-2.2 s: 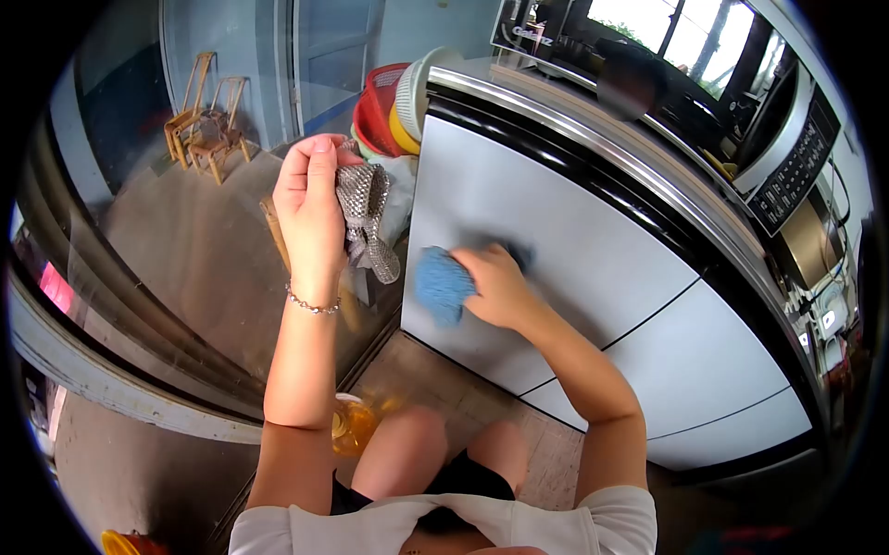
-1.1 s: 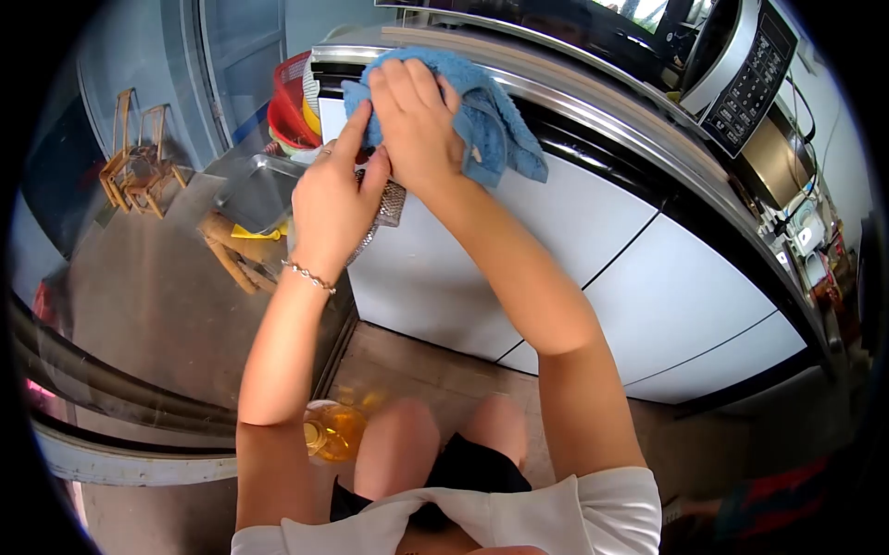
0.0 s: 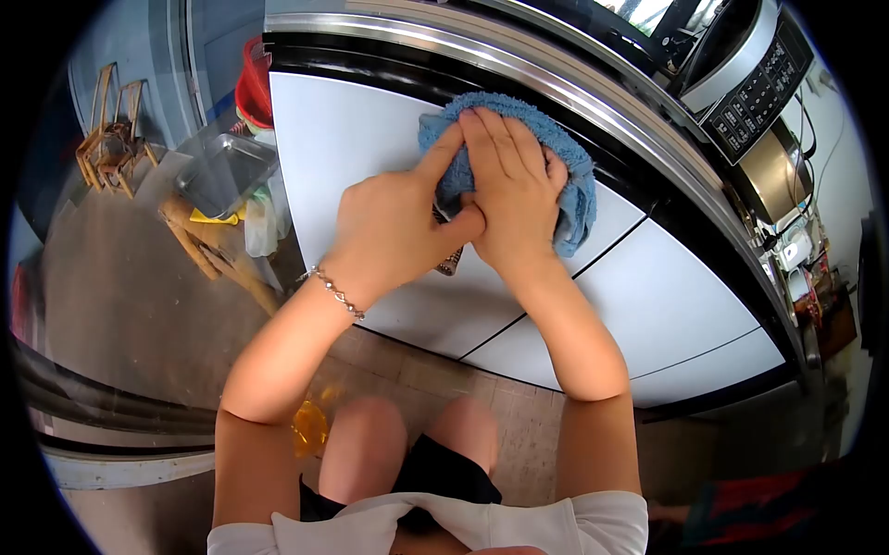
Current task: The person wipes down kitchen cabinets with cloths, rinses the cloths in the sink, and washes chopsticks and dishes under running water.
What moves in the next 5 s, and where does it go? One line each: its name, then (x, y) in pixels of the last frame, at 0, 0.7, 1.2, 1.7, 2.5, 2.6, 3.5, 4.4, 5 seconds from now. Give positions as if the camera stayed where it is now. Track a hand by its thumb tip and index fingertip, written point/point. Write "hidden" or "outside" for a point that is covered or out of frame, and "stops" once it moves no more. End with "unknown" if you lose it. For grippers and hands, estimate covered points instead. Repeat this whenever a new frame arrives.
blue cleaning cloth: (525, 160) (355, 102) (609, 232) (606, 239) (603, 238) (601, 239) (600, 239) (553, 208) (564, 214)
silver mesh scouring cloth: (449, 253) (275, 217) (533, 294) (413, 251) (401, 248) (398, 250) (397, 246) (373, 229) (366, 215)
left hand: (483, 217)/(463, 133) (280, 138)/(273, 94) (578, 250)/(568, 155) (553, 227)/(553, 144) (543, 219)/(552, 142) (540, 222)/(549, 144) (539, 225)/(547, 144) (502, 205)/(534, 135) (499, 205)/(532, 131)
right hand: (479, 198)/(473, 121) (285, 113)/(279, 81) (608, 261)/(629, 205) (610, 261)/(637, 210) (610, 250)/(636, 208) (608, 250)/(635, 208) (604, 254)/(635, 208) (569, 233)/(556, 164) (583, 243)/(570, 174)

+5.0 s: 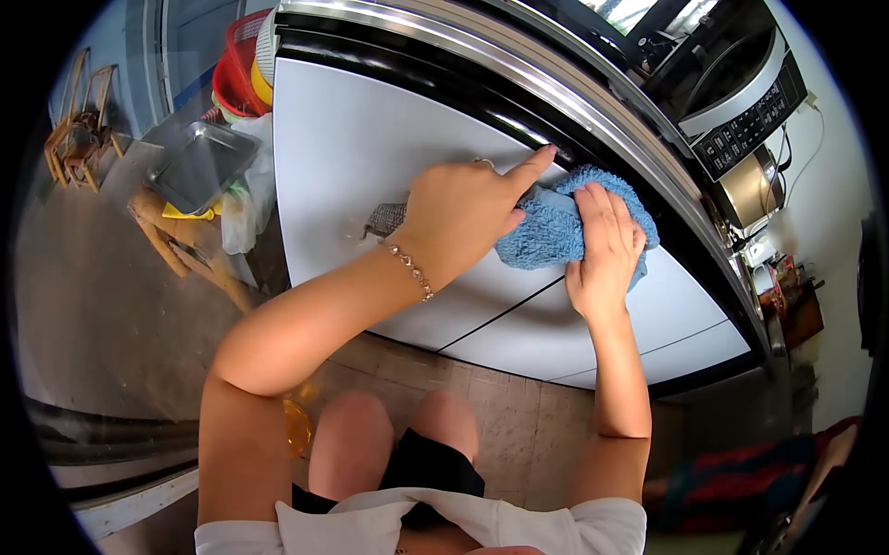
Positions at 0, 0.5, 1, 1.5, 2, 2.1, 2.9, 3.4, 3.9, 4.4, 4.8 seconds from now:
blue cleaning cloth: (572, 225) (574, 214) (574, 218) (576, 225) (531, 182) (541, 194) (450, 125) (692, 300) (663, 274) (644, 265) (718, 318)
silver mesh scouring cloth: (386, 221) (393, 190) (409, 174) (391, 158) (328, 172) (346, 196) (385, 238) (470, 261) (541, 282) (594, 299) (527, 277)
left hand: (516, 215)/(558, 152) (520, 208)/(574, 153) (520, 199)/(580, 155) (494, 177)/(559, 139) (466, 172)/(519, 118) (484, 198)/(538, 148) (393, 155)/(357, 90) (659, 315)/(687, 288) (622, 282)/(653, 250) (597, 265)/(631, 224) (704, 323)/(719, 306)
right hand: (586, 251)/(582, 190) (579, 248)/(573, 190) (585, 251)/(579, 203) (594, 257)/(586, 210) (532, 221)/(519, 170) (548, 230)/(538, 182) (375, 136)/(372, 101) (682, 312)/(691, 291) (649, 289)/(663, 265) (629, 276)/(643, 250) (710, 318)/(722, 310)

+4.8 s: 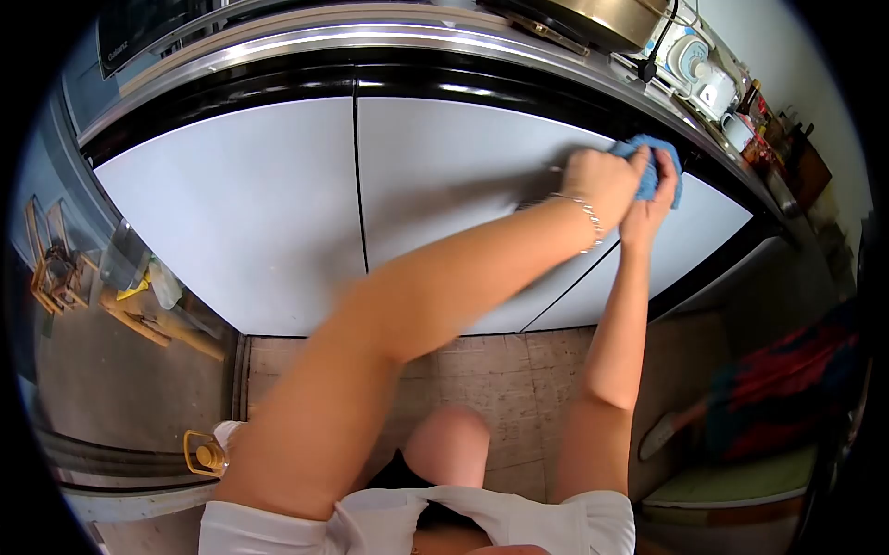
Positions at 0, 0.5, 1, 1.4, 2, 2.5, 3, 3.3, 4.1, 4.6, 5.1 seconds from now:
blue cleaning cloth: (649, 166) (394, 124) (150, 163) (195, 262) (275, 333) (315, 373) (281, 369) (217, 257) (253, 250) (304, 316) (337, 342)
silver mesh scouring cloth: (254, 225) (186, 242) (144, 256) (222, 322) (296, 378) (288, 404) (222, 394) (168, 324) hidden hidden hidden
left hand: (623, 181)/(639, 148) (340, 166)/(349, 98) (128, 204)/(107, 183) (202, 289)/(176, 282) (282, 359)/(268, 352) (289, 370)/(279, 362) (219, 346)/(227, 336) (156, 265)/(158, 257) (233, 280)/(230, 264) (287, 332)/(284, 321) (322, 365)/(320, 359)
right hand: (638, 172)/(654, 155) (380, 143)/(358, 93) (111, 200)/(95, 181) (179, 291)/(162, 278) (258, 342)/(250, 329) (296, 355)/(303, 360) (316, 367)/(307, 346) (275, 223)/(258, 215) (259, 263)/(232, 244) (295, 320)/(278, 314) (324, 349)/(316, 339)

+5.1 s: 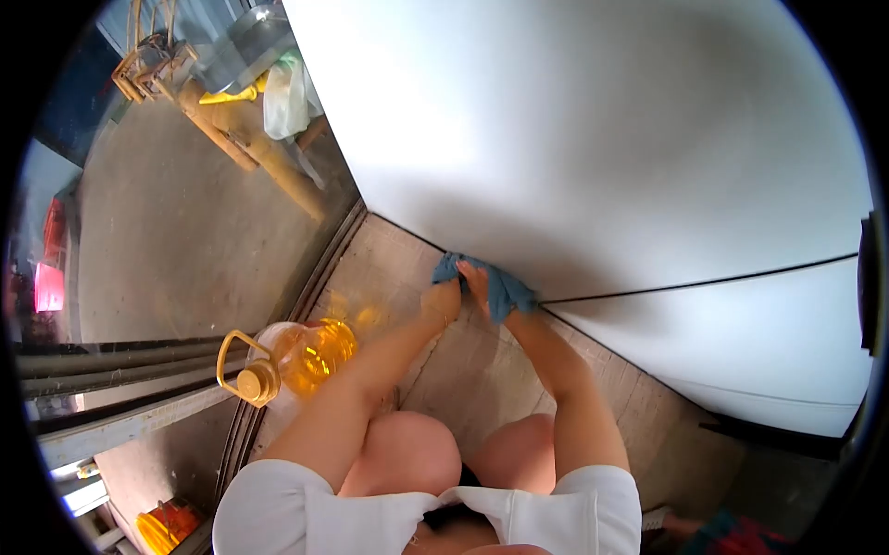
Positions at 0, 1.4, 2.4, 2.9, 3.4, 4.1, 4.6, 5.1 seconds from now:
blue cleaning cloth: (489, 283) hidden (601, 297) (549, 312) (570, 377) (765, 413) hidden (746, 317)
silver mesh scouring cloth: hidden hidden hidden hidden (498, 369) (677, 450) (825, 375) hidden

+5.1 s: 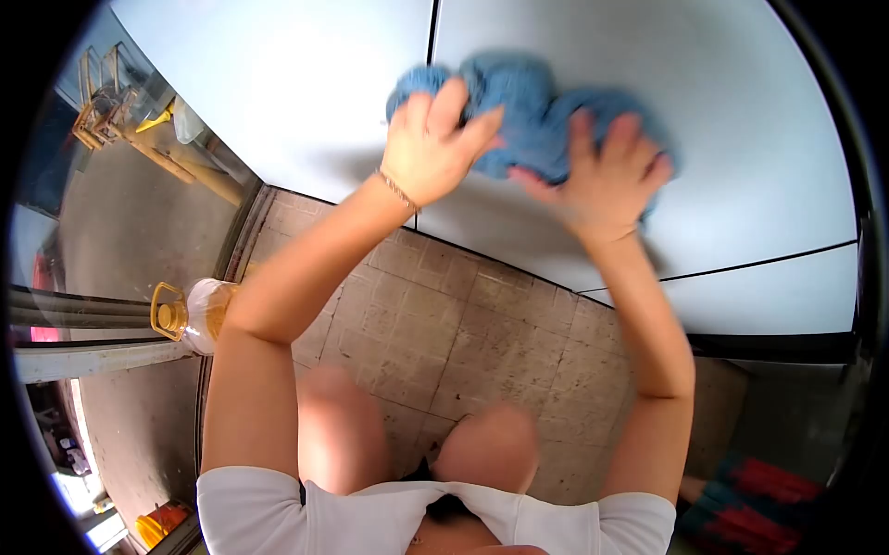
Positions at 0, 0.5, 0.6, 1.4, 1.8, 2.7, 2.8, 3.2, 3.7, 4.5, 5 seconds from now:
blue cleaning cloth: (531, 122) (459, 220) (459, 226) (470, 308) (505, 303) hidden outside (461, 196) (462, 237) (600, 316) (832, 153)
silver mesh scouring cloth: hidden hidden hidden (393, 328) (391, 331) outside hidden hidden hidden (481, 327) (468, 284)
left hand: (490, 139)/(500, 118) (422, 229)/(420, 228) (419, 241)/(420, 236) (437, 316)/(436, 303) (449, 309)/(460, 271) unknown
right hand: (527, 169)/(563, 107) (471, 238)/(447, 219) (468, 242)/(442, 221) (486, 286)/(473, 292) (513, 329)/(491, 293) unknown

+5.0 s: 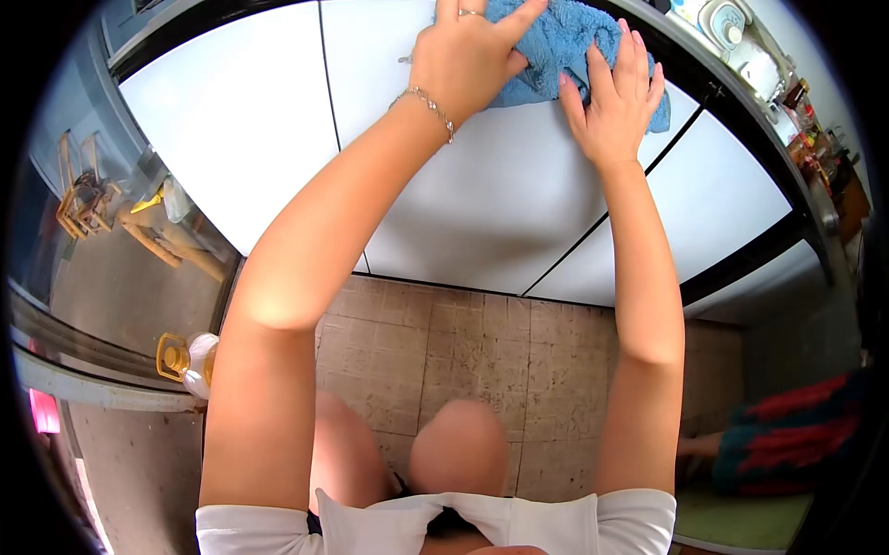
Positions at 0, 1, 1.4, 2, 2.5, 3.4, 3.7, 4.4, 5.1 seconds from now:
blue cleaning cloth: (563, 55) (464, 291) (458, 343) (639, 170) (656, 163) (516, 292) (463, 287) (309, 268) (416, 283)
silver mesh scouring cloth: (401, 284) (405, 280) (399, 346) (542, 215) (542, 173) (464, 285) (411, 278) (279, 296) (353, 318)
left hand: (510, 50)/outside (441, 294)/(448, 288) (424, 333)/(425, 331) (583, 158)/(585, 144) (624, 173)/(642, 160) (499, 305)/(512, 298) (449, 297)/(456, 291) (308, 281)/(304, 278) (370, 280)/(372, 240)
right hand: (563, 74)/(584, 46) (477, 305)/(466, 297) (484, 335)/(472, 329) (690, 192)/(688, 170) (643, 177)/(662, 161) (501, 284)/(520, 288) (461, 289)/(466, 288) (308, 281)/(308, 278) (456, 264)/(420, 258)

